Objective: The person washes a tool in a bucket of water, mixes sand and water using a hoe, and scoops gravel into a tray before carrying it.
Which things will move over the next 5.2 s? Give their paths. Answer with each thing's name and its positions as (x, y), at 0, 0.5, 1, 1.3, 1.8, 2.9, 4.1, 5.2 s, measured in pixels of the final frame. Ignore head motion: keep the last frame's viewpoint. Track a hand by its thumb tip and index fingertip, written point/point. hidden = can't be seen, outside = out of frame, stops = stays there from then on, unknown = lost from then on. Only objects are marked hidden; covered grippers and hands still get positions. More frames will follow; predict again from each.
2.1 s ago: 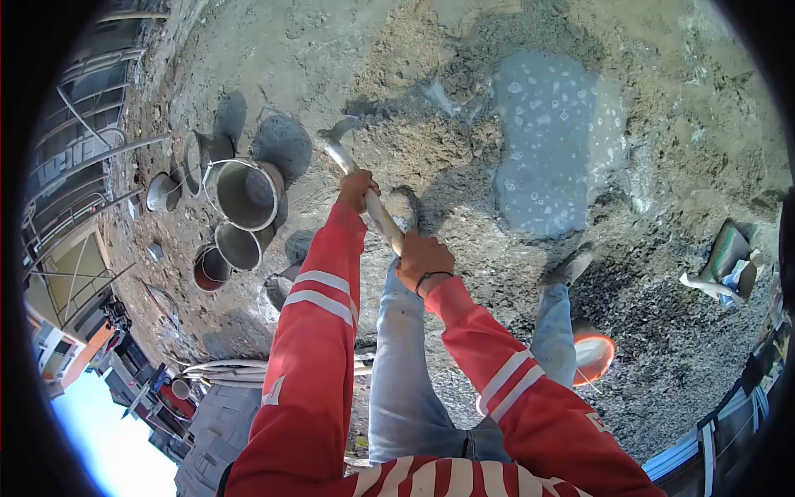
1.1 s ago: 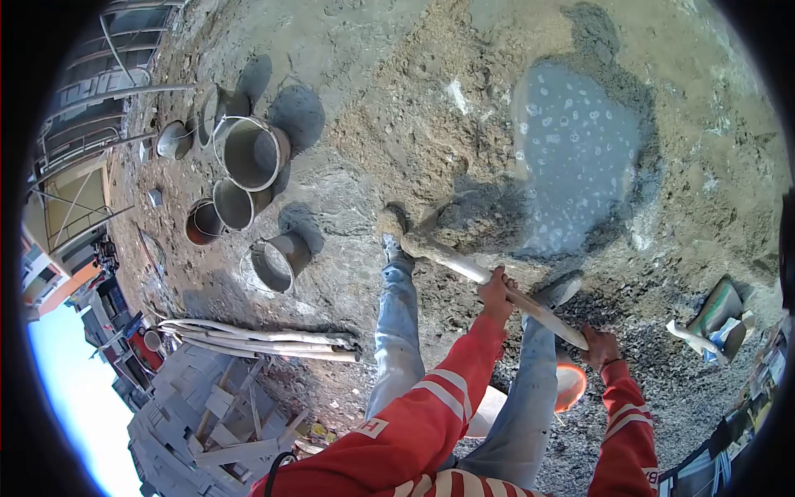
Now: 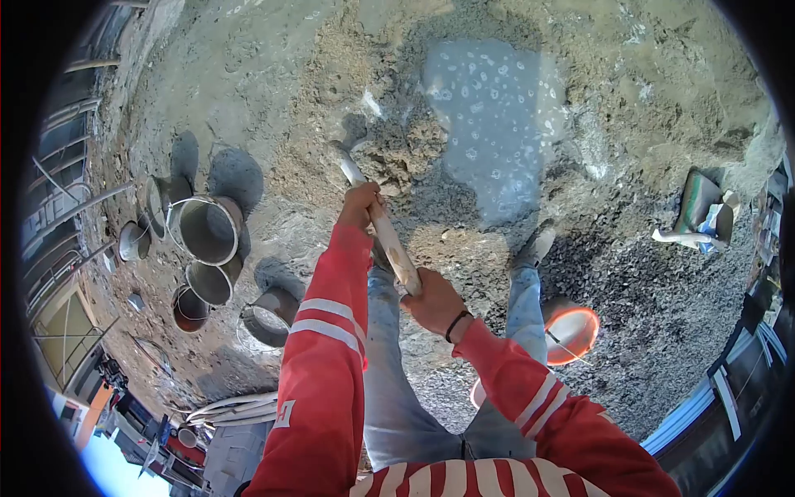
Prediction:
wooden-handled hoe: (369, 199) (536, 260) (473, 251) (310, 132) (324, 156) (433, 251) (465, 257) (290, 208)
left hand: (377, 184)/(377, 186) (509, 231)/(508, 238) (478, 226)/(477, 234) (330, 125)/(325, 129) (349, 166)/(340, 167) (443, 232)/(444, 238) (457, 236)/(458, 240) (304, 204)/(296, 208)
right hand: (403, 295)/(413, 282) (622, 309)/(617, 297) (573, 328)/(575, 317) (388, 268)/(392, 250) (369, 264)/(377, 246) (553, 302)/(550, 287) (559, 315)/(558, 306) (352, 290)/(352, 273)

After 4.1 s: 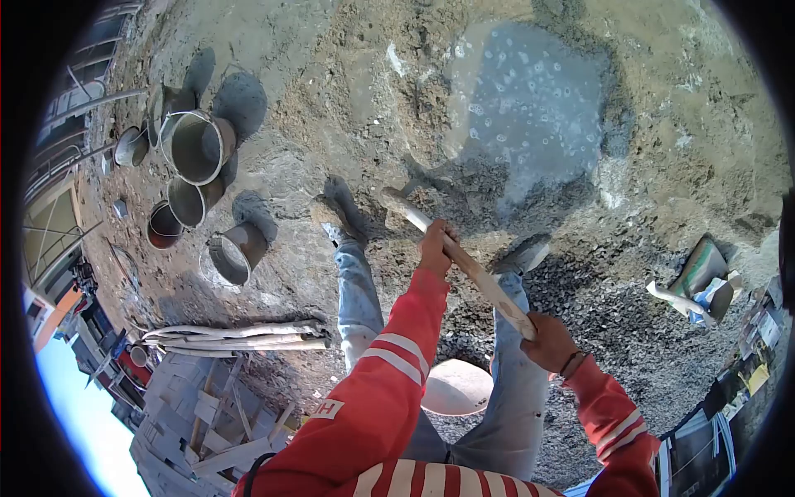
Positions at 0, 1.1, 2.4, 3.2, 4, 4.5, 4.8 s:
wooden-handled hoe: (441, 240) (276, 140) (512, 274) outside (432, 55) (357, 21) (423, 98)
left hand: (441, 216)/(441, 221) (293, 140)/(284, 143) (526, 251)/(525, 259) outside (487, 81)/(475, 82) (389, 26)/(388, 31) (477, 114)/(476, 120)
right hand: (526, 337)/(528, 326) (310, 241)/(315, 223) (625, 326)/(629, 312) (363, 9)/outside (537, 175)/(535, 157) (469, 53)/(465, 50) (549, 154)/(548, 151)

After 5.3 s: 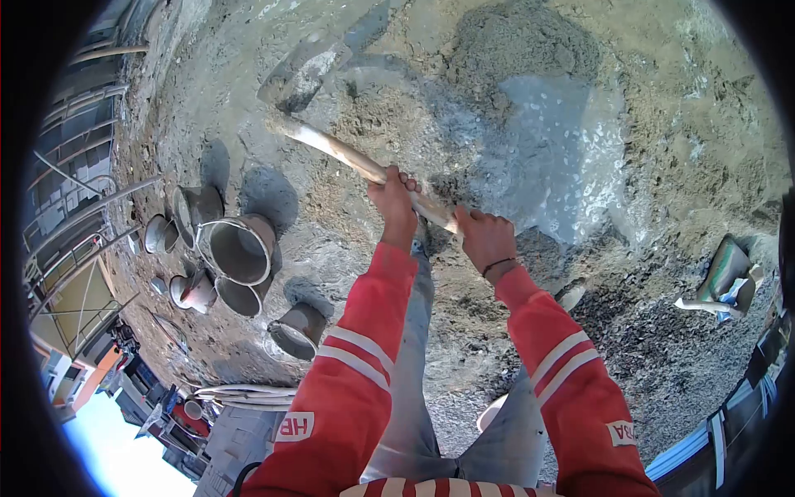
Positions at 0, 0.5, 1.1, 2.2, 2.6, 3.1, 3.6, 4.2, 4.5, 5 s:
wooden-handled hoe: (348, 157) (393, 200) (349, 147) (468, 178) (303, 125) (438, 207) (483, 278) (651, 322) (703, 289) (663, 255)
left hand: (397, 162)/(393, 169) (424, 208)/(427, 215) (411, 182)/(398, 182) (507, 178)/(501, 186) (327, 127)/(321, 131) (447, 209)/(444, 213) (503, 263)/(503, 274) (603, 422)/(604, 412) (658, 340)/(651, 334) (609, 307)/(601, 309)
right hand: (469, 225)/(464, 213) (468, 277)/(468, 263) (462, 265)/(464, 245) (554, 295)/(557, 282) (354, 233)/(355, 225) (454, 305)/(458, 305) (563, 341)/(565, 331) (635, 353)/(641, 347) (690, 286)/(686, 289) (649, 258)/(649, 261)

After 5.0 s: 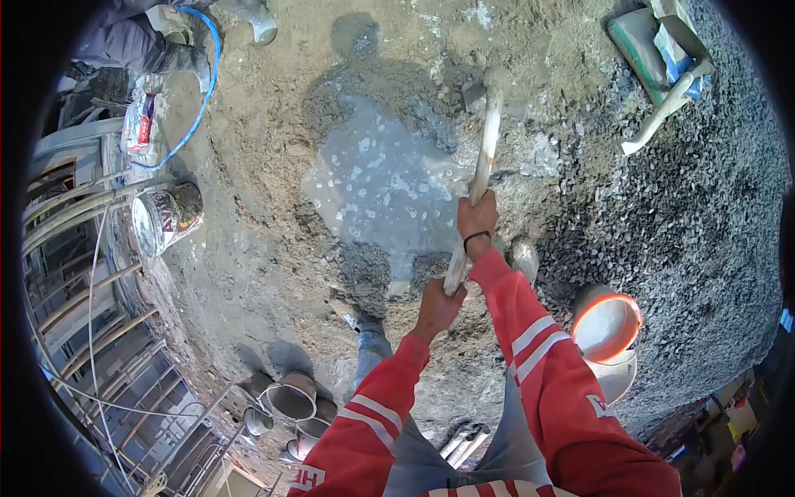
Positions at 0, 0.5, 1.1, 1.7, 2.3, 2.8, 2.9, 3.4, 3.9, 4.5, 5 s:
wooden-handled hoe: (483, 171) (537, 114) (494, 187) (515, 227) (514, 82) (463, 154) (483, 158) (506, 132) (540, 183) (511, 235) (570, 262)
left hand: (462, 283)/(457, 291) (517, 199)/(503, 200) (417, 301)/(413, 292) (444, 299)/(431, 290) (469, 181)/(458, 175) (399, 264)/(391, 255) (408, 281)/(399, 271) (461, 211)/(458, 207) (452, 303)/(446, 292) (437, 334)/(432, 326) (490, 358)/(487, 351)
right hand: (467, 196)/(480, 193) (530, 119)/(529, 124) (451, 218)/(461, 215) (490, 230)/(491, 237) (496, 88)/(495, 90) (431, 180)/(438, 179) (439, 189)/(449, 188) (490, 149)/(494, 151) (489, 217)/(502, 217) (478, 260)/(488, 262) (534, 288)/(551, 289)

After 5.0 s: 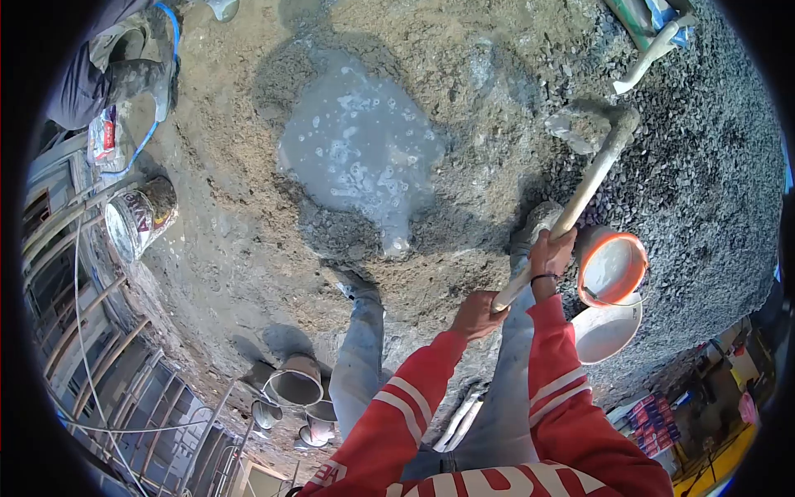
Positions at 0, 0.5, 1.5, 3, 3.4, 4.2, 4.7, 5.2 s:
wooden-handled hoe: (581, 196) (488, 250) (463, 283) (518, 78) hidden outside outside outside
left hand: (509, 306)/(504, 300) (420, 346)/(410, 342) (398, 371)/(389, 368) (385, 325)/(381, 309) outside (459, 52)/(459, 68) outside outside
right hand: (546, 226)/(564, 227) (456, 262)/(460, 267) (433, 295)/(438, 296) (409, 176)/(433, 171) unknown

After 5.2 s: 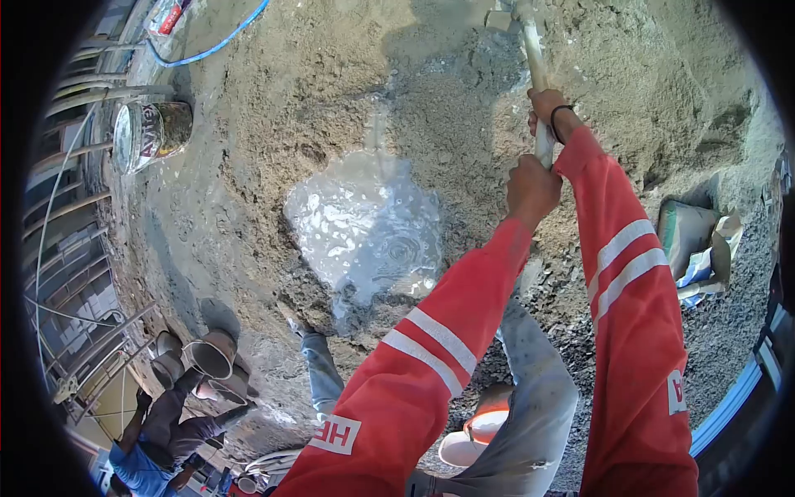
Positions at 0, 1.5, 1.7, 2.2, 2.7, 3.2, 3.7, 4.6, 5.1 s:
wooden-handled hoe: (539, 77) (442, 108) (405, 154) (260, 184) (231, 223) (255, 296) (217, 295) (422, 96) (542, 123)
left hand: (558, 170)/(535, 166) (422, 172)/(418, 166) (370, 246)/(367, 239) (290, 305)/(279, 296) (256, 294)/(254, 294) (250, 307)/(258, 303) (228, 279)/(230, 281) (447, 95)/(439, 96) (538, 140)/(523, 129)
right hand: (527, 85)/(529, 101) (436, 106)/(439, 115) (396, 176)/(398, 179) (264, 232)/(272, 228) (255, 240)/(262, 240) (306, 355)/(308, 341) (249, 341)/(250, 328) (511, 264)/(515, 245) (541, 227)/(548, 219)

